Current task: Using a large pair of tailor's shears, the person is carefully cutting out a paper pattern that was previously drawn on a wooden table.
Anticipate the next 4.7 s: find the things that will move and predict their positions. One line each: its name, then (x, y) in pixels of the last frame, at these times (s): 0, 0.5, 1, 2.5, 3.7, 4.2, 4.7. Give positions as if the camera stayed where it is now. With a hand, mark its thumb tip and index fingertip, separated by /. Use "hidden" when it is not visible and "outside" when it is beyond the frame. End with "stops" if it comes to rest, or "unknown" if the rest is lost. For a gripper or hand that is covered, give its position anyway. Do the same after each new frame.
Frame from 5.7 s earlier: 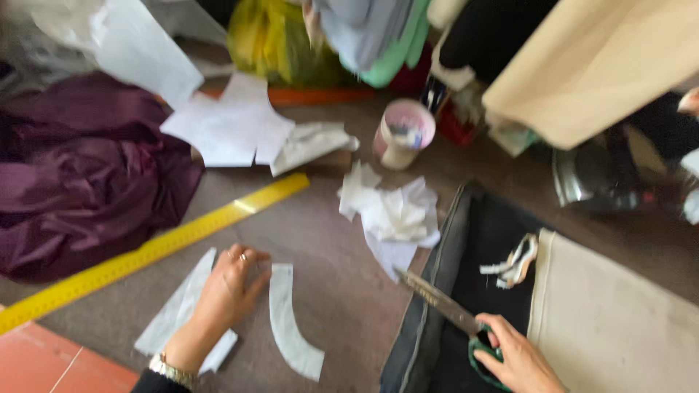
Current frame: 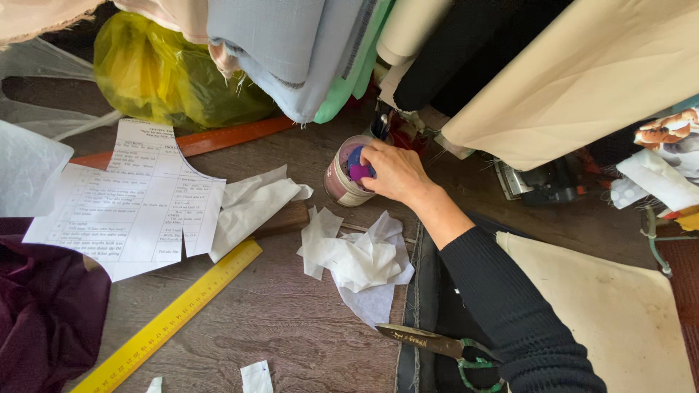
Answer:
yellow ruler: (164, 325) (164, 325) (164, 325) outside outside outside outside
purple tailor's chalk: (359, 171) (362, 156) (367, 157) (340, 390) outside outside outside
curved white collar strip: (257, 379) (257, 379) (257, 379) (257, 379) outside outside outside
right hand: (363, 181)/(366, 168) (369, 156)/(370, 157) (368, 155)/(371, 151) outside/(344, 389) outside outside outside

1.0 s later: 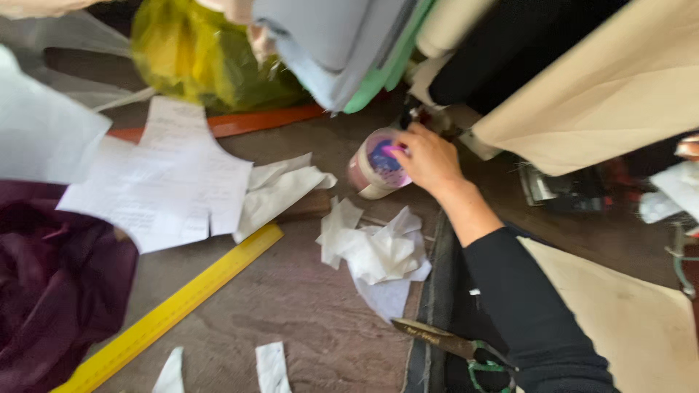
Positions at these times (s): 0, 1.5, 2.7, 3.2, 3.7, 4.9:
yellow ruler: (164, 313) outside outside outside outside outside
purple tailor's chalk: (391, 151) (352, 379) outside outside outside outside
curved white collar strip: (273, 371) (273, 371) outside outside outside outside
right hand: (392, 149)/(396, 145) (358, 390)/(357, 378) outside outside outside outside

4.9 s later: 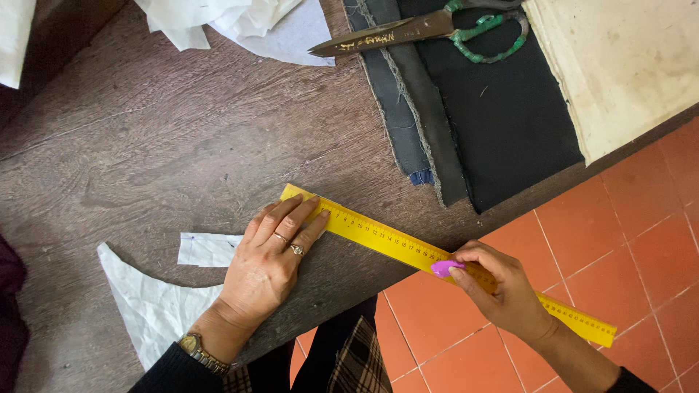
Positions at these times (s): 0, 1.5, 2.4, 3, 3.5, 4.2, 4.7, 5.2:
yellow ruler: (437, 262) (430, 260) (442, 265) (465, 253) (288, 156) (221, 159) (221, 159) (187, 165)
purple tailor's chalk: (446, 269) (324, 186) (381, 214) (495, 267) (296, 156) outside outside outside
curved white collar strip: (216, 250) (217, 250) (217, 250) (221, 251) (281, 247) stops
left hand: (305, 241)/(326, 214) (312, 248)/(328, 212) (316, 247)/(330, 209) (291, 254)/(305, 216) (138, 319)/(127, 313) (110, 305)/(122, 322) (97, 316)/(76, 328) (84, 309)/(70, 326)
right hand: (450, 272)/(442, 267) (322, 186)/(329, 185) (378, 214)/(393, 221) (503, 269)/(499, 267) (294, 155)/(298, 155) outside outside (312, 160)/(282, 125)

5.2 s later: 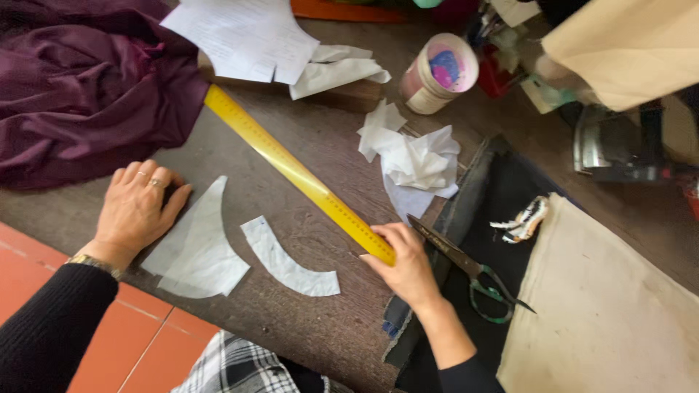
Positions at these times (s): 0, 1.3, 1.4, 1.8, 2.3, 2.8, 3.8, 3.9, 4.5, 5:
yellow ruler: (311, 188) (552, 236) (550, 226) stops
curved white collar strip: (283, 269) (283, 269) (283, 269) (283, 269) (283, 269) (287, 271) (115, 101) (118, 104) (118, 85) (118, 85)
printed paper pattern: (242, 35) (242, 35) (242, 35) (242, 35) (242, 35) (242, 35) (242, 35) (242, 35) (242, 35) (243, 17)
left hand: (189, 187)/(173, 185) (181, 189)/(173, 186) (180, 189)/(173, 185) (187, 191)/(175, 189) (210, 194)/(206, 192) (263, 229)/(254, 224) (54, 44)/(75, 29) (46, 44)/(53, 17) (239, 137)/(242, 121) (236, 83)/(239, 54)
right hand: (365, 254)/(372, 226) (547, 286)/(571, 273) (536, 258)/(554, 250) (510, 215)/(508, 221) (524, 223)/(516, 231) (546, 245)/(542, 244) (479, 238)/(471, 237) (477, 240)/(469, 237) (467, 282)/(480, 267) (472, 272)/(481, 264)

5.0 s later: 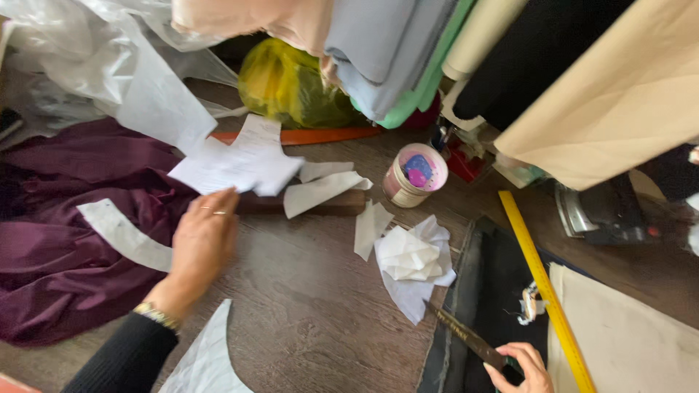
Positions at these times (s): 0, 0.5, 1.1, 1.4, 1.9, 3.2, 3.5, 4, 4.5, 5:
green-handled tailor's shears: (488, 355) (505, 345) (513, 365) stops
white interfacing piece with pointed tips: (208, 362) (208, 362) (208, 362) (208, 362) (214, 383) (315, 340) (313, 340) (305, 329) (318, 345) (314, 341)
printed paper pattern: (240, 162) (218, 306) (323, 349) (340, 347) (337, 345) (343, 308) stops
left hand: (235, 219)/(237, 195) (103, 277)/(113, 285) (245, 299)/(253, 278) (183, 348)/(172, 341) (202, 370)/(191, 363) (286, 346)/(275, 334) (288, 348)/(279, 333) (300, 354)/(291, 339) (282, 347)/(277, 331) (275, 334)/(284, 321)
right hand: (490, 362)/(497, 352) (507, 347)/(508, 334) (357, 330)/(360, 327) (369, 331)/(374, 331) (369, 331)/(373, 328) (347, 353)/(352, 334) (338, 350)/(344, 340) (313, 347)/(312, 341) (357, 326)/(353, 324) (343, 339)/(345, 321)

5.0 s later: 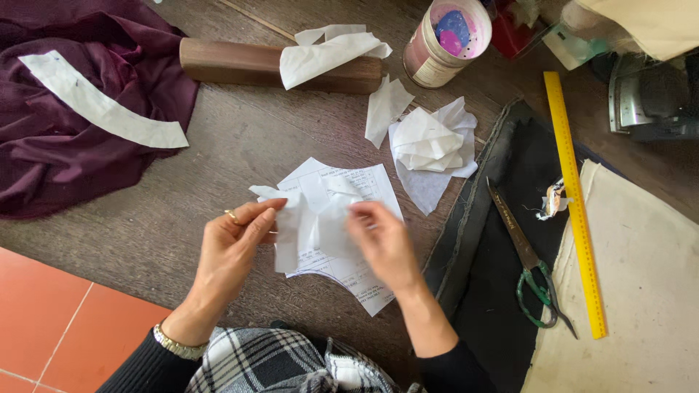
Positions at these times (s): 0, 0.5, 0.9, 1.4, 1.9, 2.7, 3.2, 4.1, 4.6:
white interfacing piece with pointed tips: (315, 222) (348, 226) (365, 224) (333, 221) (313, 230) (319, 235) (325, 231) (474, 229) (318, 213)
printed paper pattern: (349, 186) (349, 186) (349, 186) (349, 186) (349, 186) (349, 186) (349, 186) (344, 208) hidden
left hand: (271, 214)/(281, 202) (278, 196)/(297, 177) (323, 243)/(344, 238) (286, 237)/(278, 230) (260, 224)/(225, 248) (254, 228)/(242, 213) (265, 223)/(257, 197) (279, 226)/(268, 217) unknown
right hand: (347, 223)/(350, 206) (367, 231)/(356, 228) (407, 213)/(389, 207) (377, 228)/(375, 216) (373, 213)/(377, 211) (376, 230)/(385, 227) (391, 230)/(396, 224) (537, 241)/(542, 227) (338, 198)/(341, 183)

